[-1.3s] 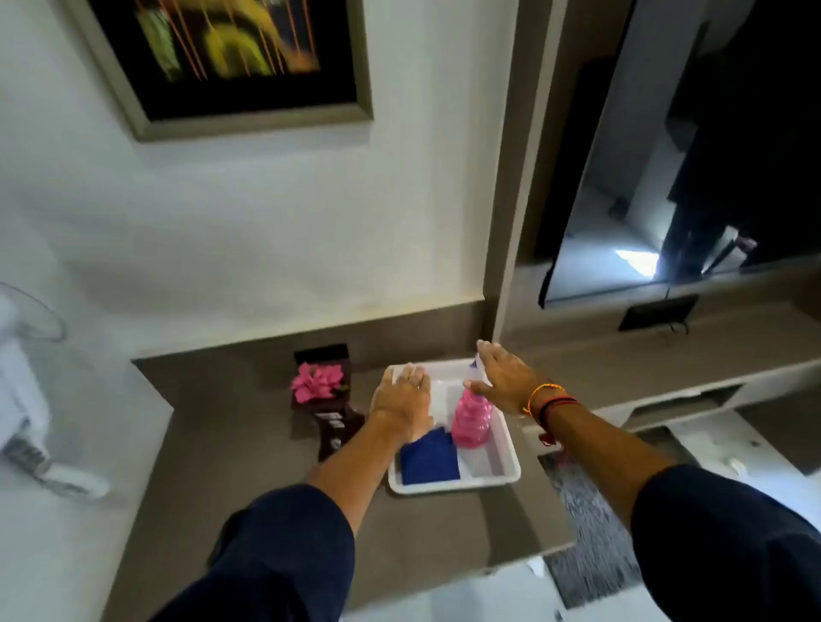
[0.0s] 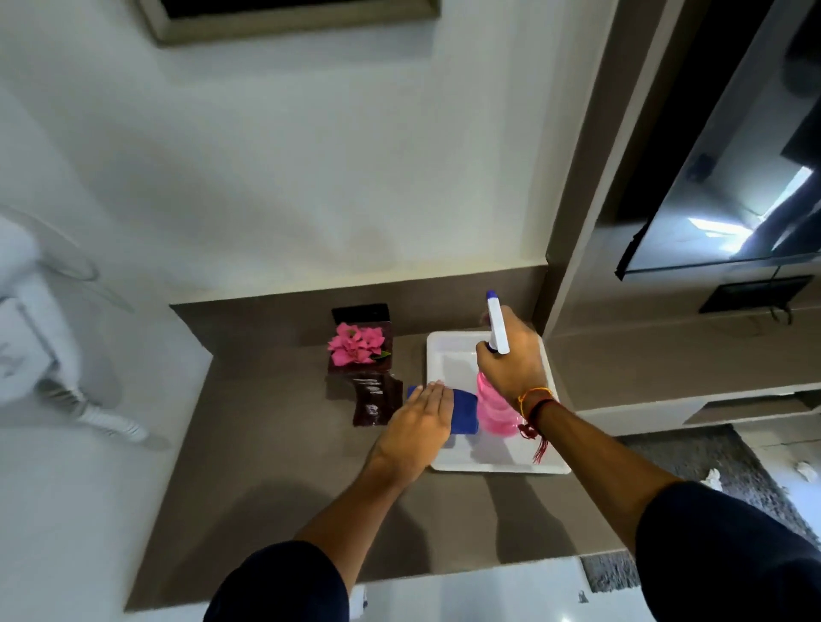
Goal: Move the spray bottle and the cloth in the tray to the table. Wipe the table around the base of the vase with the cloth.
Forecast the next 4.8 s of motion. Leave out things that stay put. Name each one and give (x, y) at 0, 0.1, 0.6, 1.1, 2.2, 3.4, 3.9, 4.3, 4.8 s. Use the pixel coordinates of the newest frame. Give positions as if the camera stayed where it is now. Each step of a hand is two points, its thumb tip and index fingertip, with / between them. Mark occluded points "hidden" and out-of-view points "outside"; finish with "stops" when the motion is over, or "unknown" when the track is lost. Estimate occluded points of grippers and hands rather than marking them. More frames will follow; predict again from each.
pink spray bottle: (496, 391) (471, 411) (383, 559) (446, 448) (523, 397) stops
blue cloth: (449, 410) (422, 416) (322, 491) (364, 454) (392, 405) (360, 405) (361, 411) (353, 410) (361, 439)
left hand: (434, 436)/(441, 395) (402, 455)/(411, 415) (322, 508)/(324, 475) (349, 462)/(357, 424) (378, 414)/(383, 381) (390, 419)/(358, 392) (375, 436)/(379, 407) (371, 433)/(354, 391) (381, 454)/(379, 412)
right hand: (481, 340)/(487, 320) (454, 358)/(453, 342) (348, 486)/(353, 475) (431, 397)/(429, 369) (486, 371)/(514, 293) (375, 380)/(389, 342) (369, 380)/(382, 338) stops

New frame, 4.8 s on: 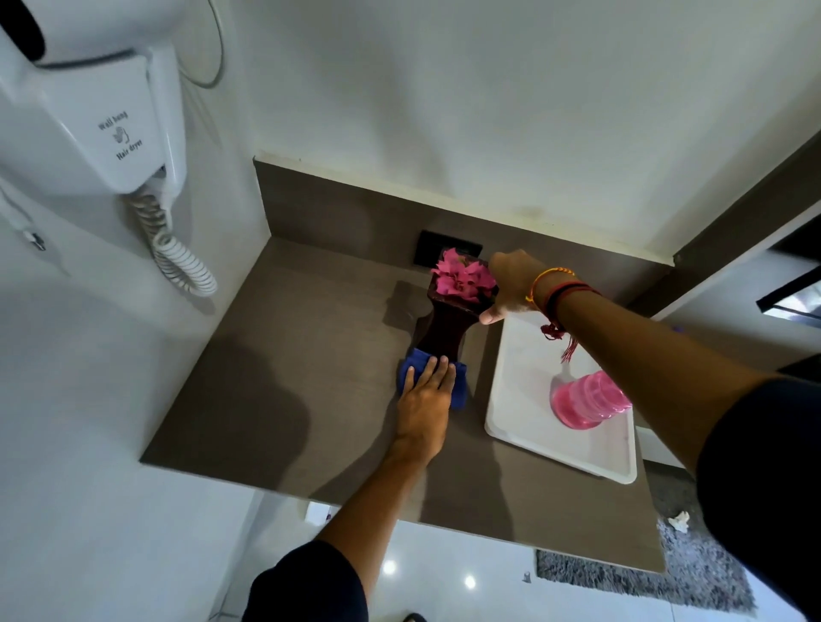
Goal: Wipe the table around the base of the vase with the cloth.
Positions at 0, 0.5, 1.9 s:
blue cloth: (432, 378) (439, 330) (553, 380)
left hand: (438, 400)/(451, 358) (453, 356)/(429, 319) (538, 390)/(562, 365)
right hand: (478, 324)/(498, 284) (475, 323)/(497, 281) (562, 365)/(530, 381)

